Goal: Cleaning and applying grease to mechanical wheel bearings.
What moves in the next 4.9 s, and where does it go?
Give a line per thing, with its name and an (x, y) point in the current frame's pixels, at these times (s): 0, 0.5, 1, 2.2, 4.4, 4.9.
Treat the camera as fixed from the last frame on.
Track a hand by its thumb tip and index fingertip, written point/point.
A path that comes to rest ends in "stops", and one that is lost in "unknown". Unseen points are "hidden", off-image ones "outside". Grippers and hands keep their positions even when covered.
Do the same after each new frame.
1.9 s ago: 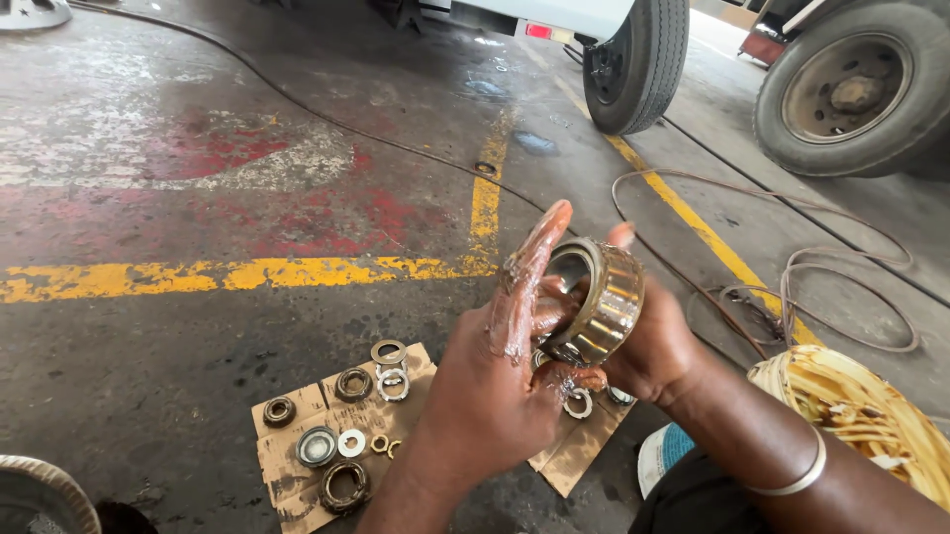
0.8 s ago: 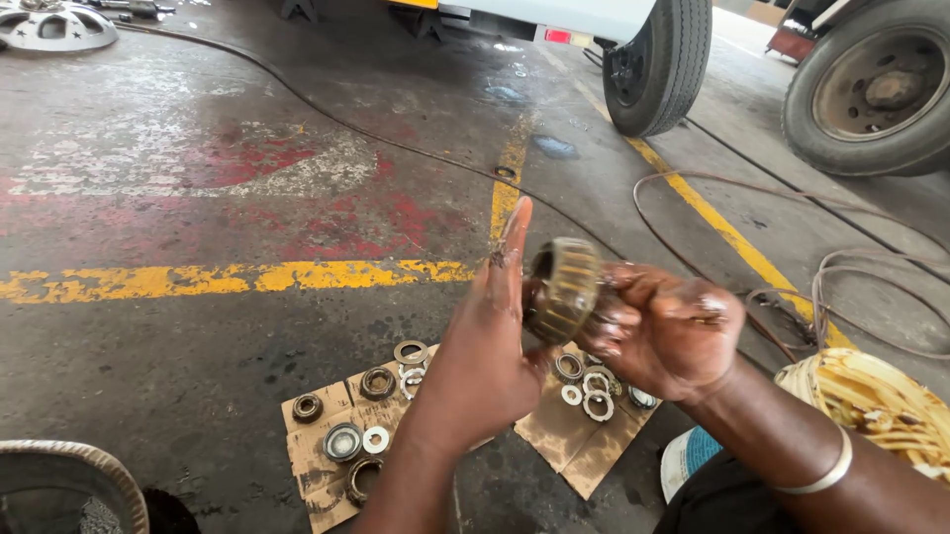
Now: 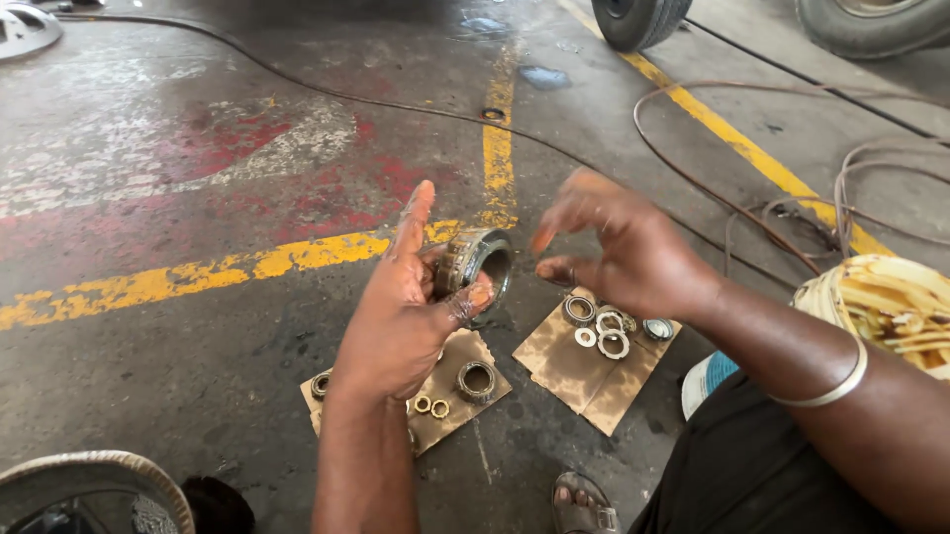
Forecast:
grease-coated tapered roller bearing: (477, 270) (467, 259) (491, 279) (499, 264) hidden hidden
left hand: (491, 287)/(431, 190) (482, 259)/(417, 181) (510, 310)/(447, 209) (524, 300)/(457, 170) unknown
right hand: (554, 256)/(552, 232) (524, 351)/(470, 270) (569, 269)/(573, 259) (560, 267)/(510, 194) (914, 360)/(912, 361) (878, 357)/(893, 364)

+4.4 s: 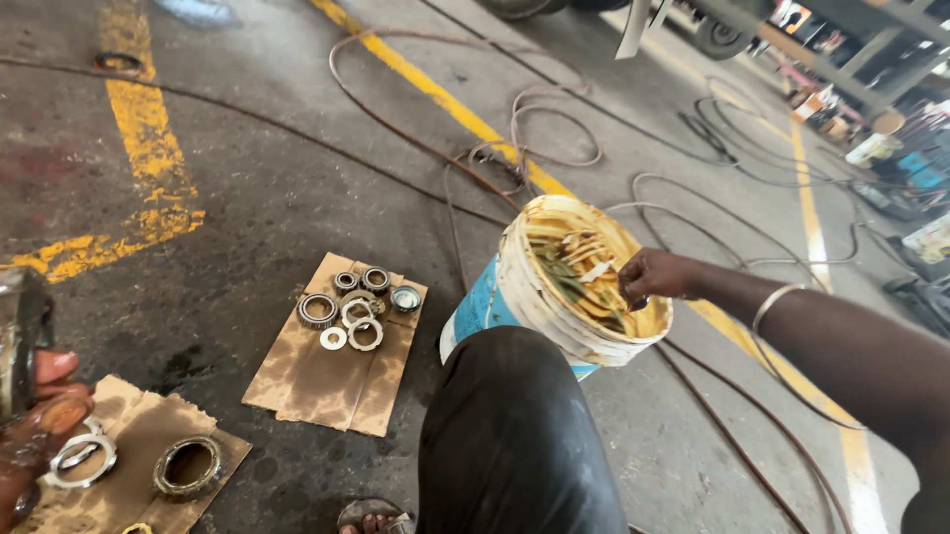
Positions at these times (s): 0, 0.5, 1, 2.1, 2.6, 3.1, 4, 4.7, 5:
right hand: (629, 302)/(628, 303) (610, 312)/(620, 312) (676, 316)/(648, 328) outside (268, 494)/(152, 358) outside/(202, 410) outside outside (353, 524)/(227, 364)

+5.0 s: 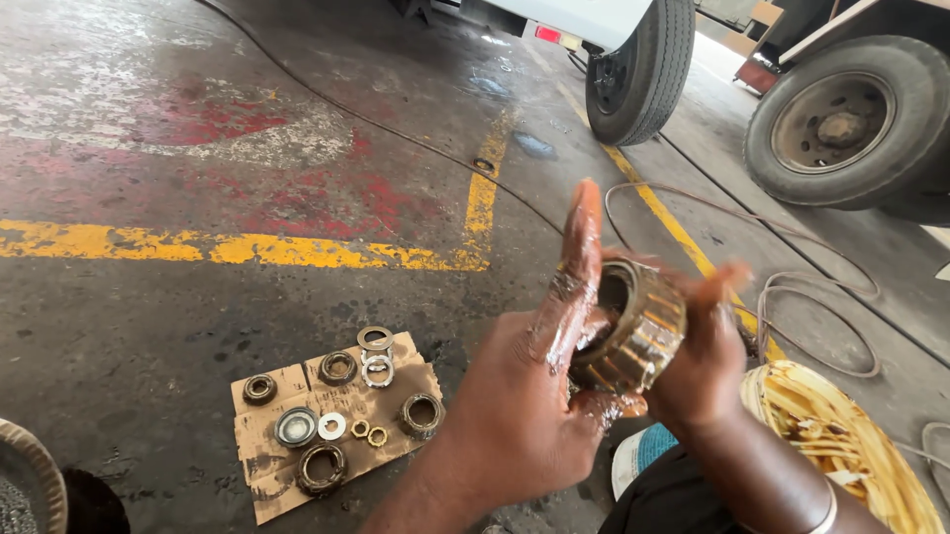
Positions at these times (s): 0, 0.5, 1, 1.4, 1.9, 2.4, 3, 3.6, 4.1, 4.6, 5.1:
grease-coated tapered roller bearing: (629, 326) (616, 330) (655, 351) (628, 312) (567, 312) (538, 317) (552, 294) (625, 325) (625, 324) (656, 356) (667, 367)
left hand: (623, 386)/(559, 190) (588, 397)/(613, 226) (623, 403)/(661, 338) (573, 371)/(587, 226) (568, 396)/(540, 204) (551, 353)/(495, 209) (571, 343)/(466, 167) (590, 373)/(594, 191) (551, 380)/(593, 217) (590, 402)/(662, 253) (603, 423)/(675, 300)
right hand: (735, 286)/(624, 261) (694, 475)/(678, 334) (695, 262)/(600, 295) (659, 293)/(659, 278) (635, 343)/(570, 304) (636, 353)/(612, 274) (616, 458)/(623, 309) (721, 319)/(613, 261) (732, 287)/(613, 266) (782, 293)/(608, 261) (751, 293)/(592, 310)

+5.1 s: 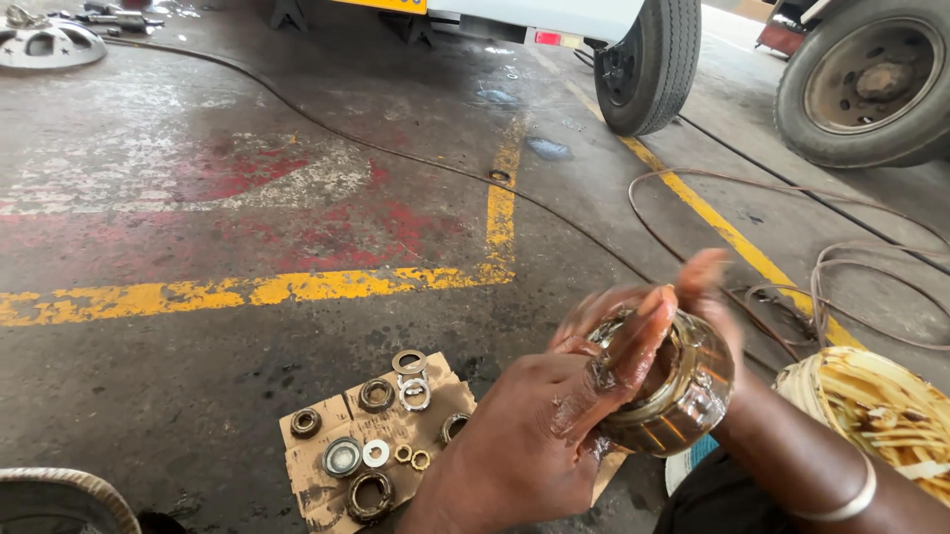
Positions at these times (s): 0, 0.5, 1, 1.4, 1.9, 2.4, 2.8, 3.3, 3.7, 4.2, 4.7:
grease-coated tapered roller bearing: (667, 380) (610, 363) (661, 388) (590, 336) (529, 331) (531, 325) (572, 338) (577, 351) (595, 358) (581, 329) (533, 333)
left hand: (615, 441)/(646, 326) (562, 423)/(616, 292) (609, 442)/(643, 314) (548, 382)/(589, 289) (528, 341)/(465, 250) (538, 364)/(475, 219) (545, 386)/(532, 251) (533, 401)/(562, 301) (549, 404)/(593, 316) (543, 363)/(598, 336) (538, 374)/(465, 242)
right hand: (738, 296)/(595, 327) (806, 487)/(669, 347) (721, 263)/(613, 327) (716, 248)/(621, 310) (612, 297)/(554, 330) (560, 431)/(552, 306) (647, 260)/(558, 280) (648, 419)/(597, 297) (611, 306)/(559, 324) (689, 258)/(623, 324) (643, 302)/(597, 301)

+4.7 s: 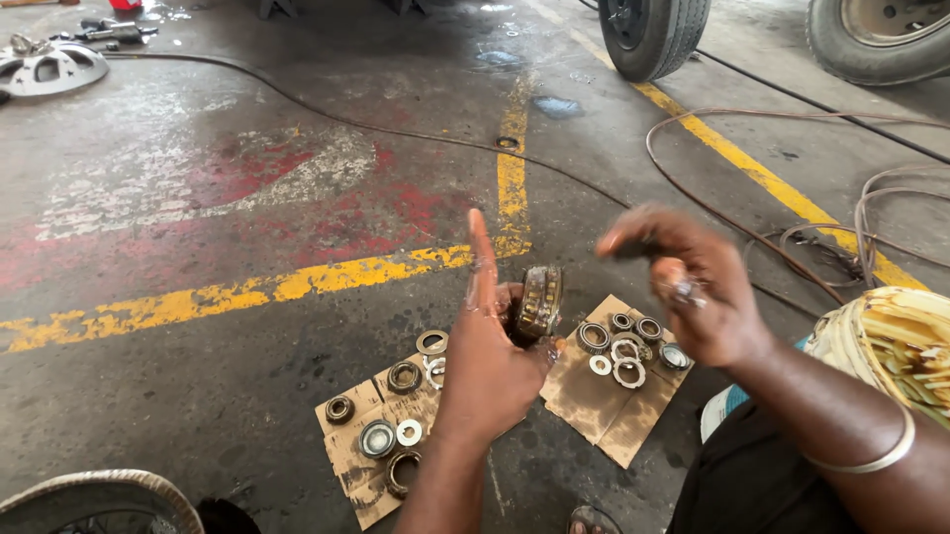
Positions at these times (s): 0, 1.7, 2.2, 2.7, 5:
grease-coated tapered roller bearing: (539, 303) (428, 286) (396, 389) (428, 348) (550, 393)
silver tapered roller bearing: (594, 337) (594, 337) (594, 337) (594, 337) (538, 323)
left hand: (547, 345)/(461, 213) (448, 311)/(384, 220) (407, 390)/(392, 378) (442, 368)/(442, 345) unknown

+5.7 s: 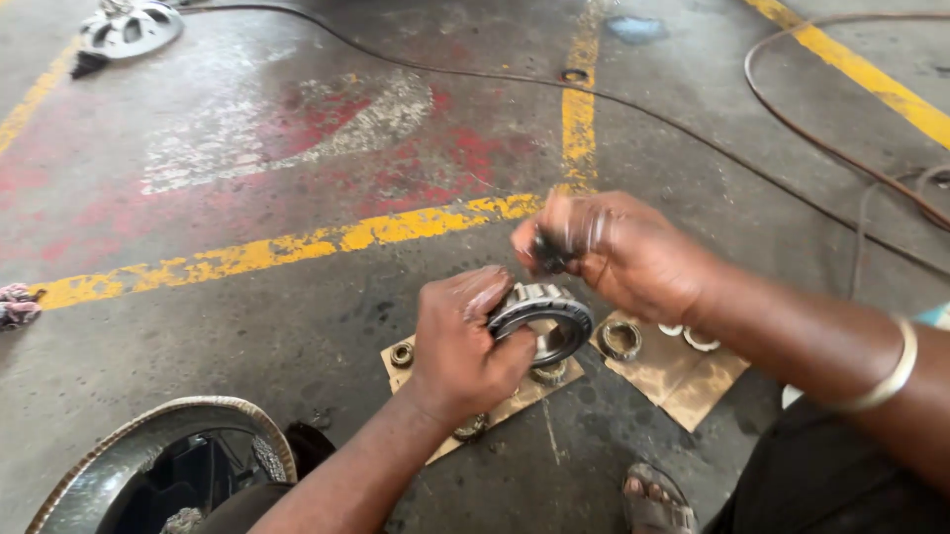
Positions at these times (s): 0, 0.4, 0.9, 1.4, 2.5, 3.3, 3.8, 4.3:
silver tapered roller bearing: (540, 323) (522, 291) (519, 295) (559, 298) (563, 297) (532, 300) (550, 301) (537, 300)
left hand: (529, 325)/(503, 311) (505, 283)/(493, 274) (491, 294)/(468, 293) (531, 299)/(519, 296) (522, 302)/(512, 303) (494, 300)/(488, 303) (508, 309)/(484, 319) (494, 304)/(485, 312)
right hand: (554, 240)/(524, 273) (593, 215)/(499, 251) (609, 180)/(554, 227) (544, 266)/(536, 241) (572, 312)/(516, 275) (611, 205)/(545, 244) (554, 324)/(510, 279) (572, 274)/(531, 247)

